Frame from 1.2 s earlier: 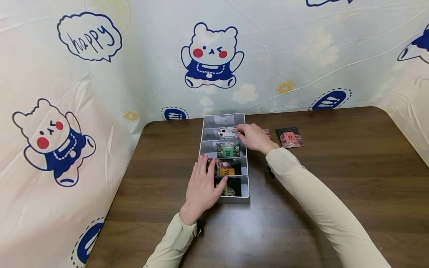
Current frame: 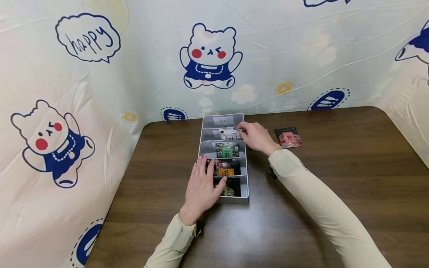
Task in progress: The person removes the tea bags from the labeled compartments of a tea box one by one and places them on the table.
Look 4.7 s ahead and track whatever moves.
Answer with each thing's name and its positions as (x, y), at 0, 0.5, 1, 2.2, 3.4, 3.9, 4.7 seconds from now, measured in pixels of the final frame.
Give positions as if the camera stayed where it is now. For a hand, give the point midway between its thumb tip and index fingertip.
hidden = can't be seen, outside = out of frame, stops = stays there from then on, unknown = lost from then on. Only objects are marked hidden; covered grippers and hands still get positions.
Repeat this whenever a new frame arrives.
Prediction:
white and black tea bag: (229, 135) (230, 133) (231, 131) (235, 124) (252, 127) (263, 126) (288, 128)
right hand: (232, 131) (233, 127) (233, 123) (238, 116) (255, 116) (268, 116) (294, 118)

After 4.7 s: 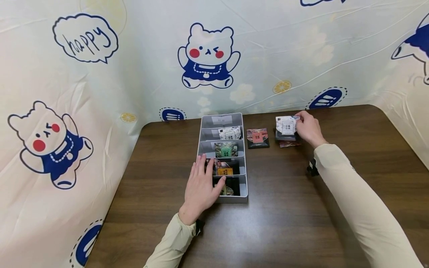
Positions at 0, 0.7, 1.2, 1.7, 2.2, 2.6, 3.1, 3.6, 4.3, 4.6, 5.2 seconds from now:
white and black tea bag: (286, 127) (310, 129) (315, 132) stops
right hand: (292, 117) (316, 119) (318, 120) (319, 121) (319, 121) (319, 123) (322, 125) (314, 124) (268, 122) (251, 124) (233, 127)

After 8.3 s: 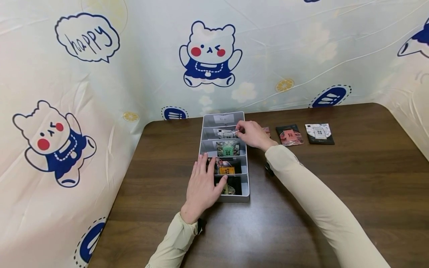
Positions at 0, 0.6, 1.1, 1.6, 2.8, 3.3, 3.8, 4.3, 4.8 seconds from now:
white and black tea bag: (228, 134) (227, 134) (230, 133) (232, 132) (235, 122) (244, 123) (257, 124) (262, 130) (262, 139)
right hand: (230, 132) (230, 132) (232, 130) (233, 127) (238, 115) (247, 115) (261, 117) (267, 121) (267, 131)

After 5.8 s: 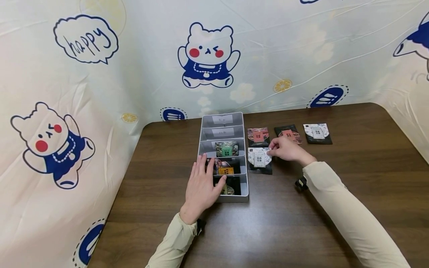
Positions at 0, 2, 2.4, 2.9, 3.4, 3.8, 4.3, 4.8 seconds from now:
right hand: (263, 153) (265, 152) (255, 143) (234, 138) (228, 147) stops

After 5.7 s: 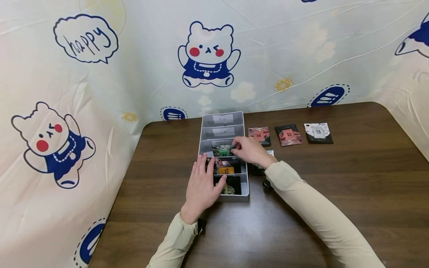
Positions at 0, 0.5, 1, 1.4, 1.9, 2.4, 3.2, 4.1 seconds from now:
green and black tea bag: (224, 151) (224, 151) (224, 150) (226, 149) (228, 147) (228, 143) (234, 134) (259, 136)
right hand: (226, 149) (226, 150) (227, 148) (228, 146) (230, 143) (231, 139) (239, 130) (264, 128)

